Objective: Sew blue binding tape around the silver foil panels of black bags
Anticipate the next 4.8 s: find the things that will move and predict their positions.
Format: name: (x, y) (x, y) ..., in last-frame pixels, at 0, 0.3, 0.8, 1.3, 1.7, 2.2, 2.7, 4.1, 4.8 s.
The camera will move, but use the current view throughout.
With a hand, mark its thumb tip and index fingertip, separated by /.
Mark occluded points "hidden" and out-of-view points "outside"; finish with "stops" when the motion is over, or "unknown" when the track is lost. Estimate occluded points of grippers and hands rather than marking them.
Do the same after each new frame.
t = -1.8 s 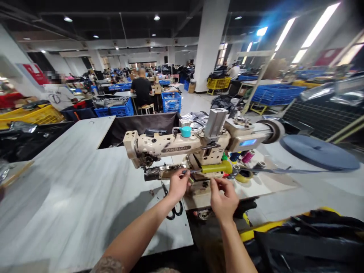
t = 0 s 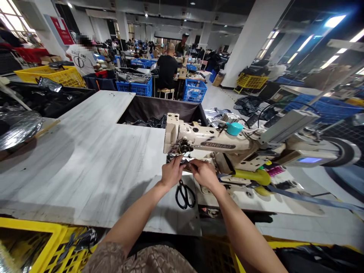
blue binding tape: (225, 177) (227, 178) (227, 178) (227, 178) (226, 178) (225, 178) (221, 178) (222, 178) (202, 170)
left hand: (183, 165)/(183, 156) (182, 163)/(184, 157) (183, 164)/(185, 157) (181, 165)/(185, 156) (178, 166)/(181, 157) (177, 166)/(180, 157) (168, 196)/(173, 191) outside/(116, 271) (175, 165)/(176, 158)
right hand: (190, 164)/(188, 163) (191, 166)/(189, 164) (189, 164)/(186, 163) (189, 163)/(187, 161) (187, 164)/(186, 162) (186, 163)/(186, 162) (187, 162)/(185, 161) (188, 164)/(186, 162) (183, 186)/(181, 180)

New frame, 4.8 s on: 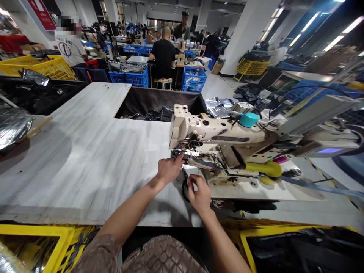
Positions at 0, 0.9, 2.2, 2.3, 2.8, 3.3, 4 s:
black scissors: (187, 185) (189, 194) (190, 182) (190, 182) (190, 182) (190, 182) hidden
blue binding tape: (212, 165) (215, 165) (223, 162) (222, 161) (224, 162) (212, 161) (214, 169)
left hand: (182, 162)/(183, 153) (174, 161)/(180, 153) (173, 157)/(172, 159) stops
right hand: (192, 182)/(189, 176) (186, 189)/(188, 178) (198, 170)/(196, 162) (204, 163)/(204, 156) (202, 151)/(204, 153) (206, 164)/(207, 160) unknown

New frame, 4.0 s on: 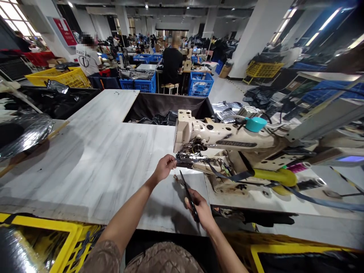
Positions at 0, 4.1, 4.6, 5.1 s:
blue binding tape: (219, 174) outside stops
black bag with gray lining: hidden (190, 250) (217, 234) (220, 234)
left hand: (177, 161)/(174, 162) (154, 218)/(151, 200) (179, 200)/(176, 187) (163, 221)/(154, 218)

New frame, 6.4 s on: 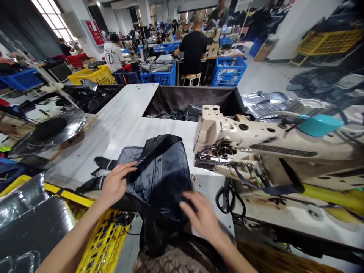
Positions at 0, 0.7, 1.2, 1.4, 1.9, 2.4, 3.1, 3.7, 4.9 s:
black bag with gray lining: (156, 182) (153, 189) (152, 189) (151, 189) (144, 193) (174, 137) (179, 134) (176, 133) (168, 244)
silver foil panel: hidden outside outside (5, 268) (1, 231) (148, 220) (161, 208) (159, 202) (162, 185)
left hand: (123, 180)/(137, 170) (111, 176)/(121, 162) unknown
right hand: (184, 202)/(183, 195) (179, 180)/(184, 177) (169, 186)/(173, 181) (168, 185)/(174, 180) (170, 183)/(173, 183) (184, 186)/(185, 193) (188, 186)/(187, 193) (189, 185)/(187, 195) (194, 175)/(194, 184)

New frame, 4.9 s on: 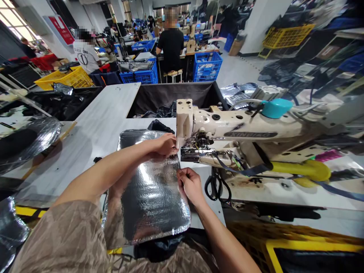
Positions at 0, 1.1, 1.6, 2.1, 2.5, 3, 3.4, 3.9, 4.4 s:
black bag with gray lining: (159, 244) (167, 209) (160, 207) (157, 221) (156, 215) (168, 213) (165, 189) (163, 181) (159, 198)
silver foil panel: (147, 186) (153, 161) (152, 161) (154, 160) (154, 160) (154, 158) (153, 144) (154, 138) (132, 154)
left hand: (176, 150)/(174, 150) (176, 136)/(177, 133) unknown
right hand: (179, 171)/(180, 179) (185, 179)/(186, 178) (188, 195)/(190, 191) (187, 203)/(188, 197) (191, 221)/(187, 203) (191, 196)/(187, 194) (186, 172)/(183, 171) (185, 176)/(183, 174) (183, 164)/(179, 163)

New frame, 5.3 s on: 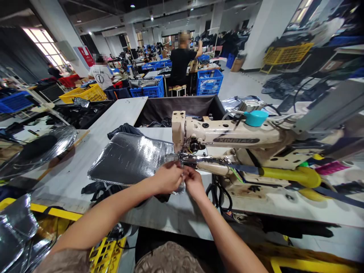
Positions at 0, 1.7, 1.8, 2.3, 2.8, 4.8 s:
black bag with gray lining: (136, 194) (158, 227) (161, 225) (162, 226) (161, 201) (113, 182)
silver foil panel: (134, 161) (141, 182) (141, 182) (136, 172) (137, 157) (149, 200)
right hand: (183, 173)/(181, 172) (172, 260)/(174, 245) (183, 224)/(186, 208) (185, 198)/(181, 193) (180, 181)/(178, 173) (183, 184)/(180, 170)

